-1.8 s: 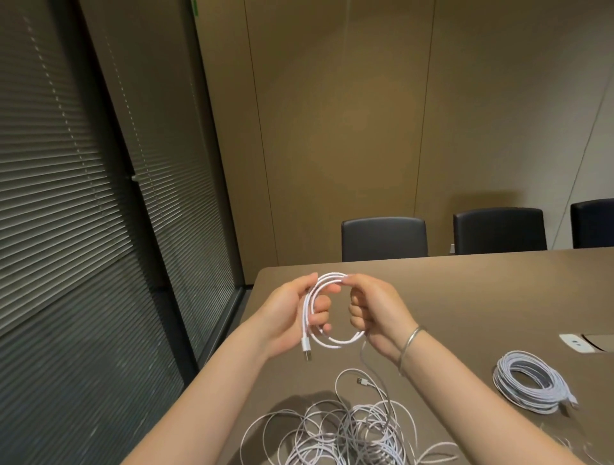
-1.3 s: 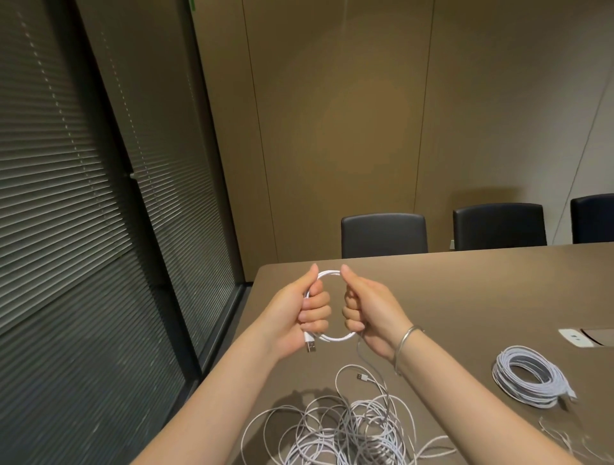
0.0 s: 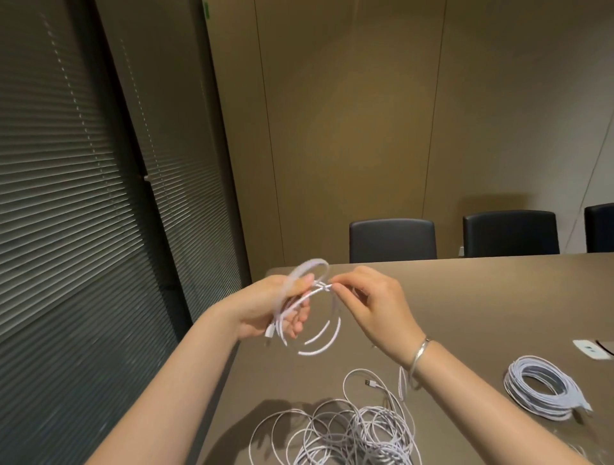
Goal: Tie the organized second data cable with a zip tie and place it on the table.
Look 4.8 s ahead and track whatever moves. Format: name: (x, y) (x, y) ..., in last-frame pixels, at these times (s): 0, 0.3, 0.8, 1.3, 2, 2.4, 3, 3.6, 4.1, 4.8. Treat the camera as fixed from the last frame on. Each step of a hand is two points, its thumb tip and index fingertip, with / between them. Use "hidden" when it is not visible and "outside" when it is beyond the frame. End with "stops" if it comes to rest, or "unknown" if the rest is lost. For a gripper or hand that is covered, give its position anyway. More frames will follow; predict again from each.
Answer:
white USB data cable: (307, 312) (319, 320) (328, 313) (328, 298) (279, 274) (312, 294) (331, 306) (323, 306) (336, 299) (293, 276)
left hand: (317, 279)/(310, 306) (329, 283)/(334, 307) (315, 264)/(303, 286) (311, 260)/(321, 274) (262, 242)/(263, 260) (302, 257)/(298, 282) (320, 270)/(323, 291) (317, 258)/(304, 282) (319, 262)/(322, 283) (276, 241)/(276, 260)
right hand: (334, 284)/(330, 283) (340, 284)/(335, 283) (339, 287)/(325, 282) (356, 273)/(329, 285) (369, 297)/(357, 305) (335, 275)/(326, 286) (334, 279)/(338, 278) (331, 289)/(328, 301) (352, 271)/(343, 294) (383, 308)/(367, 315)

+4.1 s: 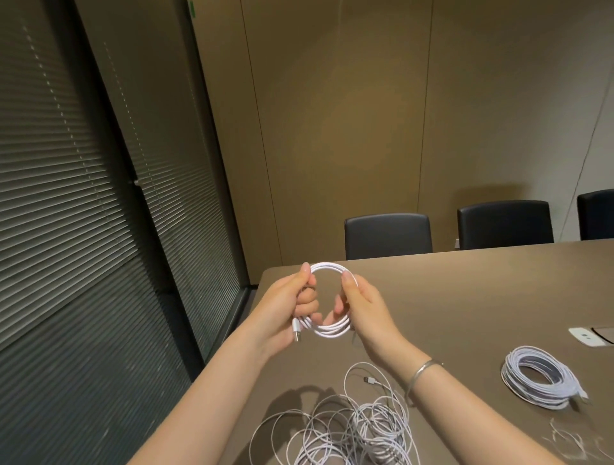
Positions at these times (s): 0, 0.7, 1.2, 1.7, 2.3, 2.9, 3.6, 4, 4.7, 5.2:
white USB data cable: (327, 300) (284, 278) (306, 297) (325, 305) (324, 307) (327, 308) (263, 275) (302, 307) (315, 306) (319, 304)
left hand: (309, 263)/(312, 284) (265, 244)/(265, 264) (299, 261)/(293, 288) (310, 266)/(308, 293) (311, 263)/(310, 297) (311, 266)/(312, 298) (242, 239)/(241, 265) (294, 256)/(274, 290) (306, 263)/(297, 294) (311, 264)/(306, 295)
right hand: (342, 271)/(334, 294) (376, 306)/(360, 314) (351, 280)/(344, 301) (340, 262)/(313, 296) (336, 271)/(337, 300) (347, 270)/(343, 297) (373, 313)/(362, 319) (336, 284)/(319, 285) (323, 271)/(317, 291) (334, 270)/(329, 292)

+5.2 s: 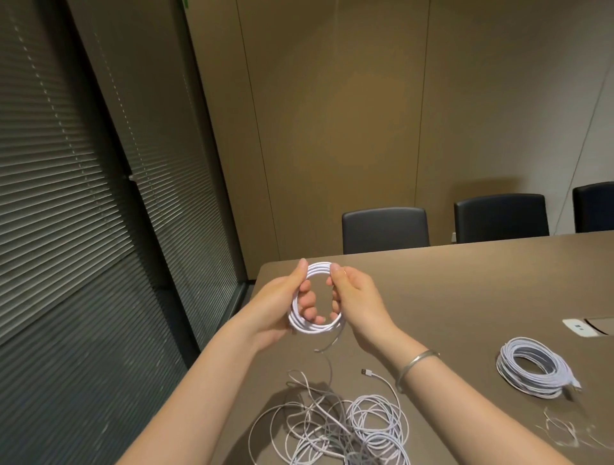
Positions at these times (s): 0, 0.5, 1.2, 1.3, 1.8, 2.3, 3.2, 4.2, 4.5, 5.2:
white USB data cable: (317, 298) (288, 260) (241, 252) (248, 258) (261, 266) (314, 308) (322, 303) (282, 268) (256, 255) (298, 295)
left hand: (308, 259)/(303, 289) (269, 225)/(266, 250) (218, 220)/(216, 246) (228, 226)/(225, 253) (252, 234)/(244, 262) (313, 270)/(298, 299) (311, 268)/(308, 288) (263, 236)/(269, 250) (226, 227)/(236, 241) (309, 263)/(308, 289)
right hand: (332, 264)/(326, 286) (305, 334)/(313, 344) (376, 271)/(362, 279) (363, 264)/(348, 268) (287, 323)/(300, 331) (325, 244)/(320, 263) (326, 269)/(318, 284) (340, 316)/(336, 332) (344, 342)/(340, 348) (316, 277)/(317, 276)

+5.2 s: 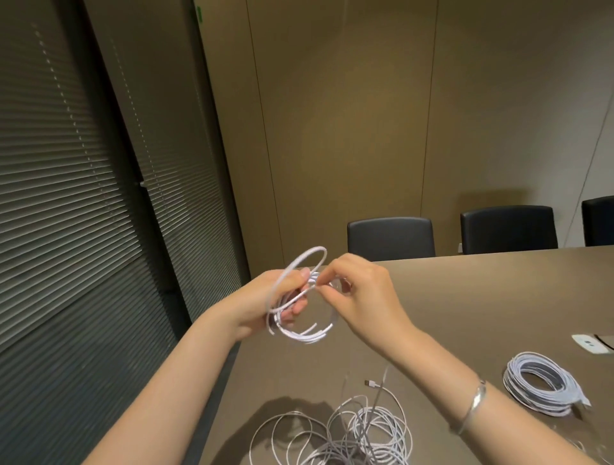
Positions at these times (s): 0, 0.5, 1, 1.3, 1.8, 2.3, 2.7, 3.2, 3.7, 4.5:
white USB data cable: (303, 303) (319, 300) (323, 296) (328, 297) (299, 281) (252, 258) (290, 286) (317, 326) (289, 285) (242, 249)
left hand: (314, 272)/(312, 296) (315, 269)/(315, 291) (318, 262)/(315, 278) (313, 266)/(313, 283) (285, 253)/(291, 264) (230, 239)/(240, 248) (280, 259)/(281, 275) (318, 270)/(315, 307) (277, 247)/(275, 267) (210, 221)/(220, 235)
right hand: (320, 285)/(322, 284) (347, 263)/(343, 268) (338, 279)/(326, 282) (338, 273)/(330, 285) (331, 309)/(327, 318) (352, 333)/(353, 341) (300, 319)/(299, 324) (325, 287)/(341, 287) (343, 327)/(355, 334) (378, 312)/(379, 295)

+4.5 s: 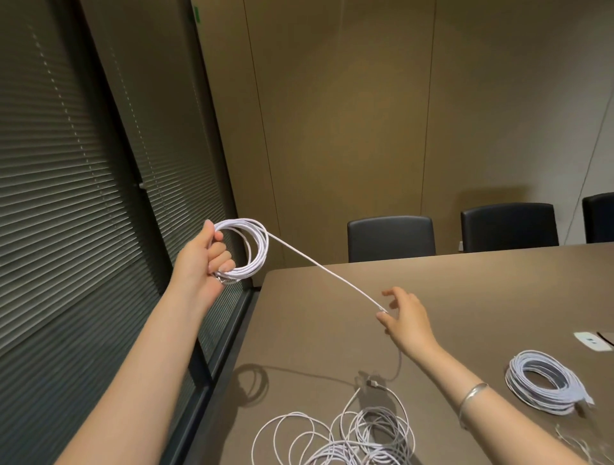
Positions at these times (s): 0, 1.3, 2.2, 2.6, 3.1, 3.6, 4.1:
white USB data cable: (241, 250) (256, 253) (266, 254) (298, 287) (318, 322) (320, 329) (269, 264)
left hand: (208, 223)/(218, 237) (230, 219)/(235, 240) (242, 223)/(246, 244) (294, 257)/(287, 284) (320, 277)/(314, 301) (324, 283)/(314, 307) (244, 234)/(249, 249)
right hand: (379, 312)/(380, 295) (385, 366)/(333, 345) (313, 369)/(307, 364) (281, 332)/(277, 329) (321, 281)/(321, 287) (324, 291)/(341, 294) (364, 313)/(362, 321)

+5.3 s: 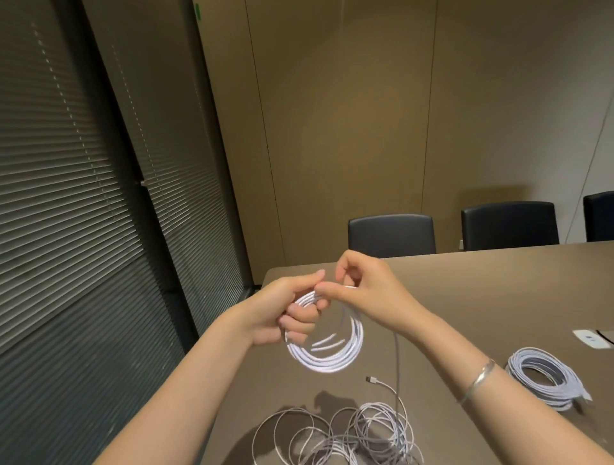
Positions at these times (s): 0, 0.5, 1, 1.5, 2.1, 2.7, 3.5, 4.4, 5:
white USB data cable: (325, 331) (287, 266) (248, 255) (318, 324) (299, 290) (244, 248) (330, 324) (332, 322) (333, 314)
left hand: (327, 274)/(319, 306) (265, 233)/(265, 252) (223, 228)/(232, 247) (325, 284)/(320, 307) (292, 251)/(288, 270) (213, 222)/(221, 239) (328, 274)/(324, 300) (337, 295)/(338, 306) (325, 283)/(328, 302)
right hand: (314, 287)/(342, 283) (341, 322)/(335, 328) (333, 344)/(323, 344) (318, 291)/(319, 294) (353, 294)/(353, 313) (334, 359)/(336, 364) (327, 284)/(331, 290) (339, 285)/(337, 307) (343, 285)/(339, 304)

